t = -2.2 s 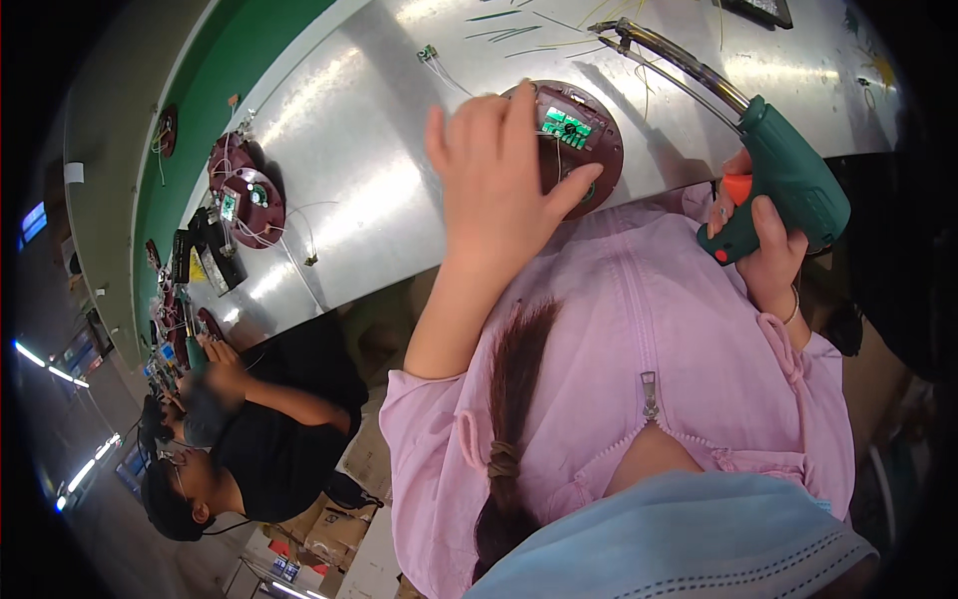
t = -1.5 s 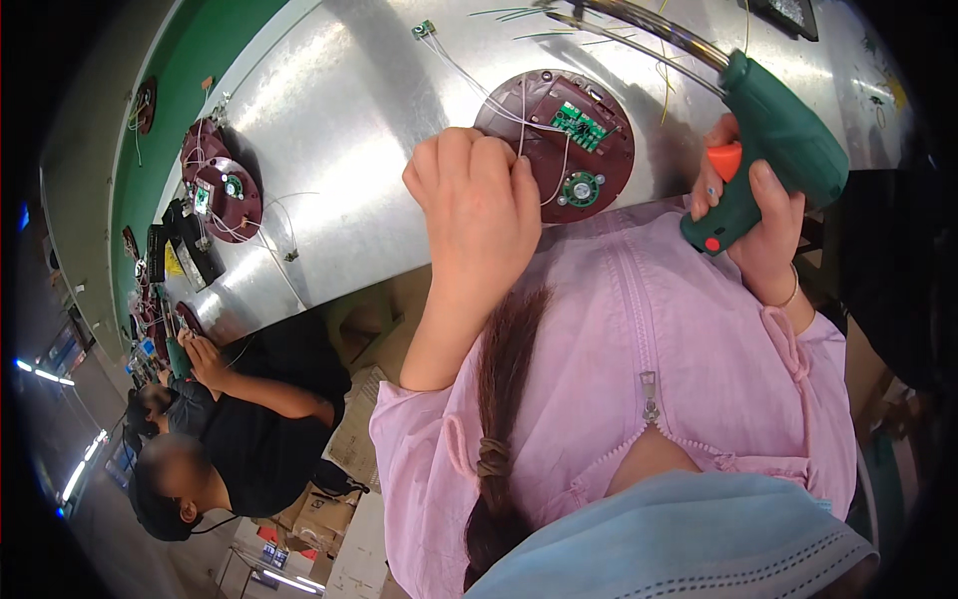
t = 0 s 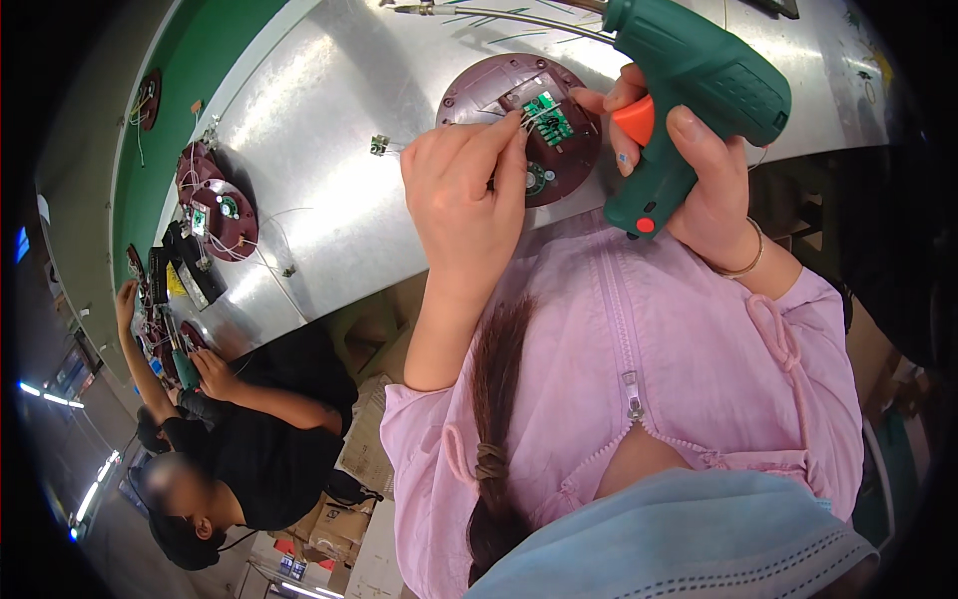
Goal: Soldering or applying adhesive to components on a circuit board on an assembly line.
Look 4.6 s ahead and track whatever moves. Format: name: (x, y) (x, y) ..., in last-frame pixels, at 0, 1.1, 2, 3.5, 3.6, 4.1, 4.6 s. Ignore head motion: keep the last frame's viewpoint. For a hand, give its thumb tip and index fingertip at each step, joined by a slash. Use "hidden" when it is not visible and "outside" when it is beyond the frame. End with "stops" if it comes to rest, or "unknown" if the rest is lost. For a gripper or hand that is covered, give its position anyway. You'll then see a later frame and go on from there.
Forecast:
green soldering gun: (689, 67) (760, 187) (741, 218) (734, 218) (735, 219) (824, 135) (604, 64)
left hand: (521, 139)/(519, 123) (492, 137)/(487, 133) (493, 145)/(486, 144) unknown
right hand: (675, 111)/(615, 76) (718, 221)/(700, 182) (691, 240)/(686, 206) (684, 239)/(680, 202) (686, 240)/(681, 204) (800, 184)/(731, 82) (567, 139)/(554, 114)

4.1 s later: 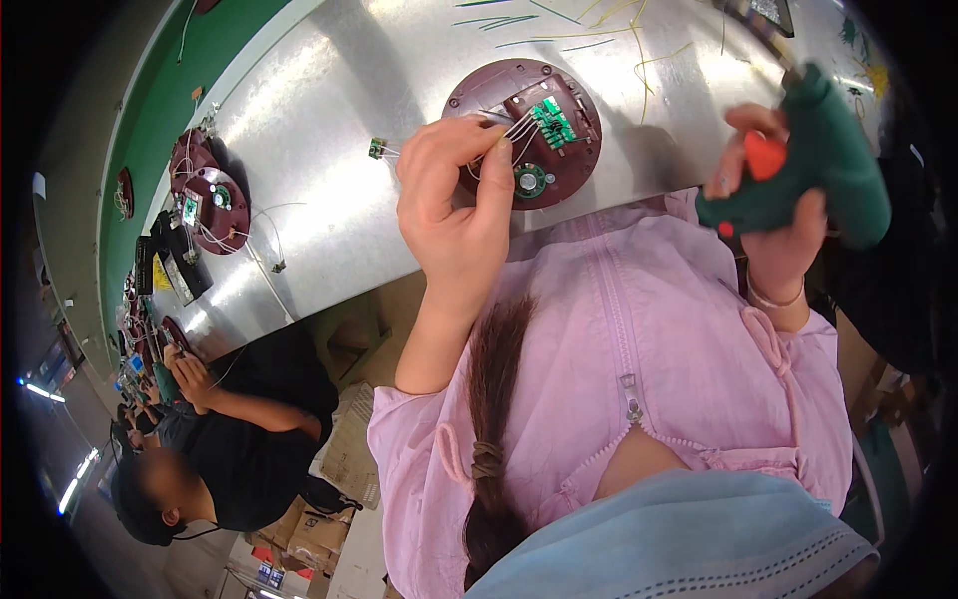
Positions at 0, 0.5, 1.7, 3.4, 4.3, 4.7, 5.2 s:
green soldering gun: (823, 150) (618, 73) (753, 105) (723, 54) (733, 203) (738, 211) (743, 213)
left hand: (508, 150)/(500, 139) (523, 159)/(519, 148) (520, 158)/(510, 155) (517, 156)/(511, 160) (480, 127)/(480, 131) (484, 128)/(487, 129) (496, 127)/(495, 132)
right hand: (801, 194)/(737, 98) (577, 144)/(567, 118) (668, 142)/(664, 92) (698, 79)/(688, 57) (674, 235)/(673, 169) (683, 241)/(679, 181) (692, 249)/(683, 187)

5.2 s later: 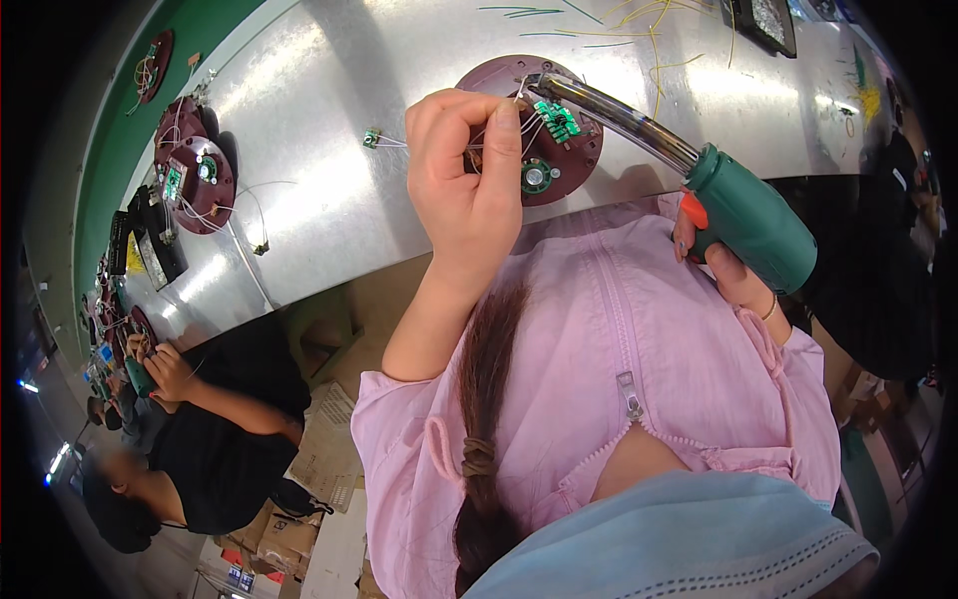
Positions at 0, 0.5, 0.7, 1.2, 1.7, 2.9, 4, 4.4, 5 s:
green soldering gun: (742, 213) (743, 213) (743, 213) (738, 93) (659, 73) (636, 102) (755, 171) (740, 225) (731, 220)
left hand: (516, 111)/(512, 117) (510, 111)/(508, 106) (514, 113)/(504, 108) (527, 133)/(522, 127) (540, 153)/(536, 140) (556, 155)/(544, 149) (514, 139)/(509, 134) (510, 127)/(505, 124) (517, 130)/(511, 127)
right hand: (696, 244)/(685, 187) (699, 250)/(686, 186) (699, 248)/(684, 186) (691, 140)/(670, 73) (596, 144)/(584, 76) (582, 118)/(575, 105) (721, 210)/(702, 147) (697, 247)/(695, 198) (688, 238)/(686, 198)

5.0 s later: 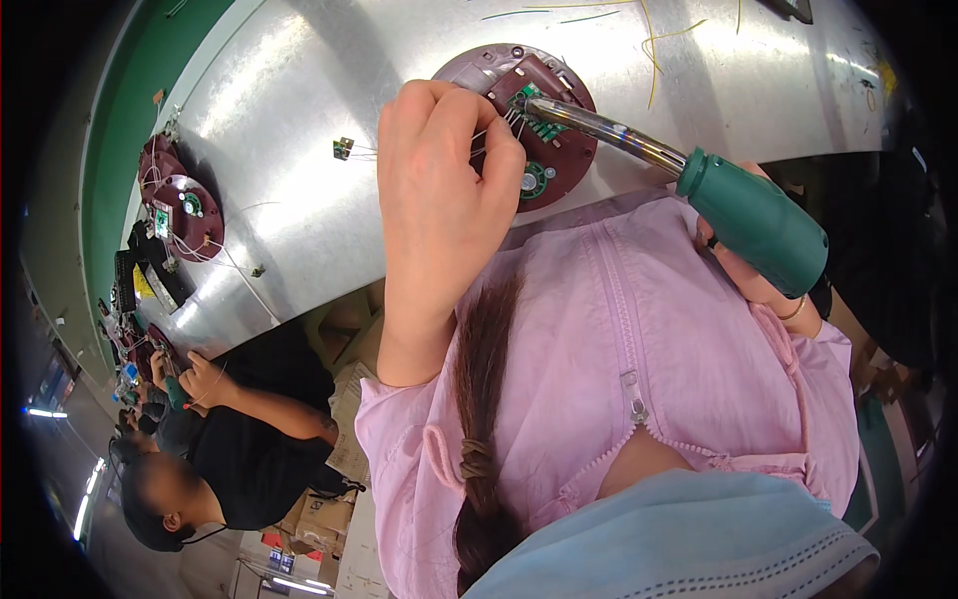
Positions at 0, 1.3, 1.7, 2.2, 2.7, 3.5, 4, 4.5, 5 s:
green soldering gun: (745, 214) (776, 157) (744, 84) (644, 24) (739, 130) (744, 200) (757, 186) (793, 146) (825, 142)
left hand: (495, 128)/(488, 127) (513, 152)/(459, 131) (536, 123)/(487, 97) (495, 111)/(490, 98) (482, 119)/(474, 120) (486, 117)/(479, 119) (488, 117)/(480, 119) (490, 115)/(483, 113) (478, 111)/(475, 110)
right hand: (698, 232)/(695, 188) (749, 204)/(707, 140) (748, 129)/(672, 82) (655, 37)/(551, 28) (713, 182)/(670, 122) (692, 247)/(697, 165) (717, 231)/(696, 168) (765, 192)/(734, 127) (810, 182)/(770, 116)

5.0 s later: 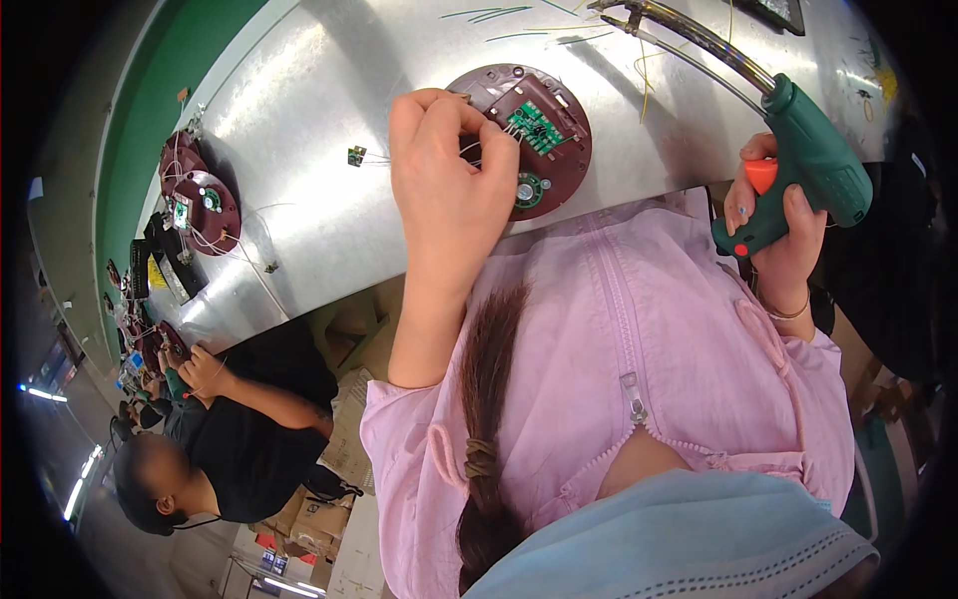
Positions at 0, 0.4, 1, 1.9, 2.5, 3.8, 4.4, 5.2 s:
green soldering gun: (811, 150) (841, 169) (857, 183) (857, 145) hidden hidden (789, 93) (667, 23)
round maroon housing with circuit board and white wires: (513, 142) (514, 141) (463, 88) stops
thin yellow wires: hidden hidden outside outside (725, 7) (729, 6) (662, 124) (516, 139)
left hand: (482, 125)/(480, 124) (541, 166)/(512, 71) outside outside (676, 31)/(668, 27) (607, 2)/outside (654, 148)/(661, 131) (518, 148)/(517, 138)
right hand: (796, 188)/(759, 128) (830, 200)/(794, 143) (844, 203)/(818, 154) (840, 160)/(821, 105) unknown

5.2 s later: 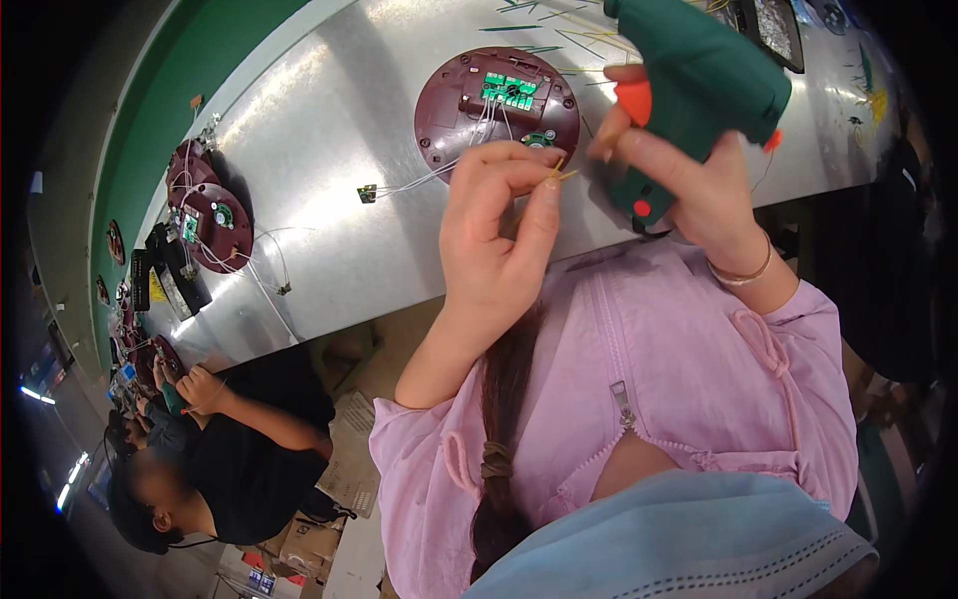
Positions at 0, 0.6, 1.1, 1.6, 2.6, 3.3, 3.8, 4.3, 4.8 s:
green soldering gun: (698, 78) (660, 71) (728, 198) (714, 215) (732, 198) (741, 203) (725, 218) (707, 224) (717, 215)
round maroon housing with circuit board and white wires: (497, 123) (465, 139) stops
thin yellow wires: (551, 178) (461, 154) (456, 160) (457, 159) (459, 157) (462, 160) (466, 155) stops
left hand: (553, 187)/(552, 178) (470, 157)/(463, 157) (463, 154)/(456, 155) (464, 155)/(458, 156) (464, 152)/(458, 152) (474, 165)/(469, 156) (468, 161)/(465, 162) stops
right hand: (627, 142)/(612, 78) (630, 135)/(585, 82) (679, 251)/(665, 189) (666, 251)/(654, 219) (680, 247)/(670, 213) (696, 247)/(684, 197) (683, 258)/(666, 204) (671, 258)/(661, 232) (671, 255)/(662, 226)

